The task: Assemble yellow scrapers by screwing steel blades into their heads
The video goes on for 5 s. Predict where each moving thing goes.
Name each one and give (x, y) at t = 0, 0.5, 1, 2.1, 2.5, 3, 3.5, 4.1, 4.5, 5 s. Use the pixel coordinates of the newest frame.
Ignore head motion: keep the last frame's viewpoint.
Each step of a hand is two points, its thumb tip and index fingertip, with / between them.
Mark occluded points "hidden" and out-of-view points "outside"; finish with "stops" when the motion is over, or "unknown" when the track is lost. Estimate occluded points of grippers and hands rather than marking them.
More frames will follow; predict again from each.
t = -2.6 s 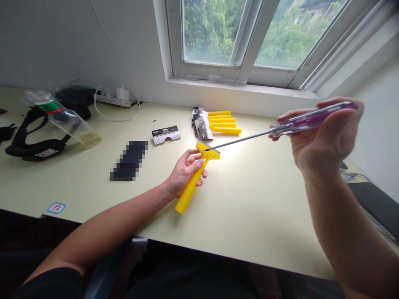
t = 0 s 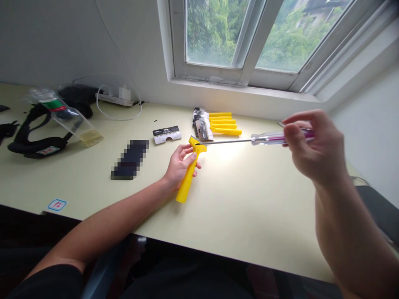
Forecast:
purple-handled screwdriver: (262, 140) (262, 140) (259, 142) (254, 138) (248, 138) (247, 137) (257, 158) (258, 168) (258, 175) (258, 175)
yellow scraper: (190, 170) (190, 170) (189, 170) (190, 170) (189, 168) (190, 169) (180, 156) (212, 158) (224, 148) (255, 126)
black and white card sleeve: (166, 135) (166, 135) (166, 135) (166, 135) (166, 135) (166, 135) (166, 135) (166, 135) (174, 132) (196, 153)
left hand: (200, 152)/(194, 148) (201, 155)/(195, 150) (200, 153)/(193, 148) (198, 154)/(192, 148) (197, 154)/(192, 147) (198, 154)/(192, 149) (184, 146)/(182, 134) (210, 169)/(209, 166) (179, 141)/(177, 126) (190, 159)/(200, 146)
right hand: (274, 137)/(284, 114) (275, 136)/(282, 120) (275, 137)/(280, 123) (276, 128)/(279, 124) (263, 138)/(266, 125) (262, 138)/(264, 126) (272, 160)/(273, 156) (230, 159)/(225, 153) (242, 138)/(239, 138) (287, 113)/(283, 114)

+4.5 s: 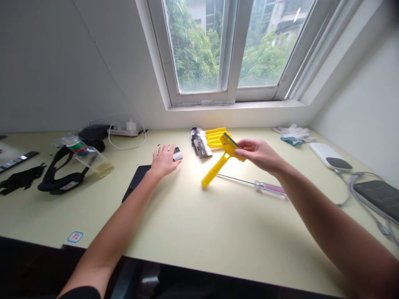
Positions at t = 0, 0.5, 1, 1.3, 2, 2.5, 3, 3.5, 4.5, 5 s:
yellow scraper: (219, 163) (240, 141) (221, 156) (222, 155) (224, 169) (207, 205) (189, 215) (209, 205) (218, 157) (219, 153)
black and white card sleeve: (175, 154) (197, 171) (205, 179) (204, 175) (220, 198) (217, 187) (203, 185) (206, 172) (198, 151) (203, 148)
left hand: (181, 161)/(178, 148) (192, 178)/(199, 164) (198, 183)/(210, 174) (198, 182)/(210, 174) (210, 204)/(222, 203) (203, 194)/(216, 192) (192, 179)/(201, 174) (191, 177)/(203, 173) (214, 162)/(206, 151) (211, 156)/(208, 146)
right hand: (232, 152)/(231, 152) (261, 128)/(261, 128) (234, 145)/(237, 146) (233, 148)/(236, 149) (231, 156)/(232, 159) (218, 172)/(217, 163) (216, 163)/(210, 166) (217, 170)/(216, 164) (232, 158)/(226, 154) (212, 134)/(212, 127)

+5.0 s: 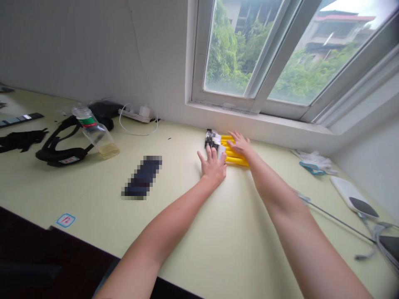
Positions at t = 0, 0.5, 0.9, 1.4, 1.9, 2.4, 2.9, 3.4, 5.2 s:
yellow scraper: (232, 162) (227, 166) (207, 166) (207, 152) (212, 153) (207, 145) stops
black and white card sleeve: (218, 153) (212, 146) (210, 142) (207, 143) (210, 138) (208, 137) (209, 138) (208, 138) (205, 134)
bunch of sleeved yellow scrapers: (226, 148) (230, 156) (224, 163) (227, 160) (229, 156) (224, 153) (226, 154) (226, 155) (232, 153)
yellow scraper: (226, 138) (235, 147) (241, 159) (243, 160) (244, 155) (241, 155) (243, 156) (242, 156) hidden
left hand: (225, 164)/(224, 152) (216, 158)/(224, 157) (205, 157)/(211, 150) (221, 181)/(224, 167) (219, 161)/(221, 150) (219, 161)/(220, 154) (224, 173)/(228, 160) (222, 171)/(225, 159) (251, 200)/(260, 179)
right hand: (228, 140)/(229, 133) (231, 146)/(238, 147) (228, 162)/(235, 163) (228, 169)/(225, 161) (240, 158)/(237, 153) (232, 161)/(235, 159) stops

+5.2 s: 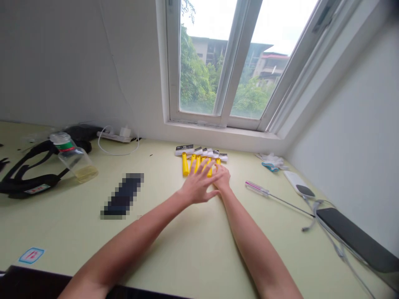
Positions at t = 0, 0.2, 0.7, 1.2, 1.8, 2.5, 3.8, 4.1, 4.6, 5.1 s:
yellow scraper: hidden (220, 163) (226, 157) (195, 193) (197, 213) (207, 218) (218, 212) (221, 205) (226, 190) (209, 209)
black and white card sleeve: hidden (223, 157) (226, 145) (190, 169) (209, 189) (215, 193) (226, 222) (228, 224) (173, 178) (177, 180)
left hand: (221, 198)/(225, 179) (209, 184)/(210, 169) (212, 173)/(211, 163) (197, 180)/(199, 183) (204, 193)/(209, 207) (203, 197)/(204, 198) (211, 217)/(218, 216) (212, 222)/(216, 225) (166, 178)/(168, 173) (178, 183)/(181, 180)

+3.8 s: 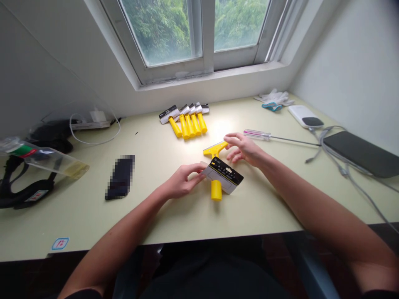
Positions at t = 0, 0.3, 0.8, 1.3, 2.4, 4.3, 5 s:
purple-handled screwdriver: (271, 137) (271, 137) (271, 137) (271, 137) (257, 120) (216, 128) (219, 124)
yellow scraper: (216, 168) (218, 161) (221, 145) (205, 168) (191, 171) stops
black and white card sleeve: (223, 175) (225, 178) (165, 149) (169, 149) (162, 150) stops
left hand: (206, 176)/(214, 173) (207, 180)/(212, 181) (155, 151)/(157, 146) (169, 153)/(172, 149) (195, 172)/(198, 170) (192, 175)/(207, 168) (191, 174)/(207, 170)
right hand: (223, 140)/(225, 137) (226, 139)/(232, 128) (242, 128)/(252, 117) (218, 141)/(224, 130) (244, 92)/(252, 95) (221, 112)/(224, 110) (218, 109)/(222, 102)

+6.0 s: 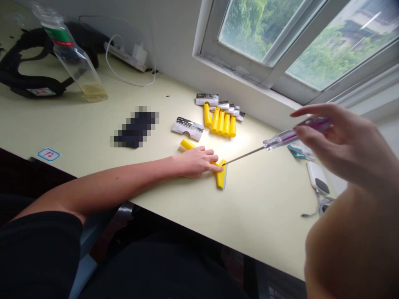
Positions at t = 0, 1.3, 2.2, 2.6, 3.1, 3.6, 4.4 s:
purple-handled screwdriver: (273, 143) (274, 142) (279, 139) (281, 140) (281, 141) (291, 142) (291, 144)
right hand: (293, 131)/(290, 121) (303, 124)/(307, 103) (302, 121)/(307, 108) (294, 123)/(308, 107) (287, 127)/(305, 107) (303, 127)/(329, 109) (301, 122)/(320, 113)

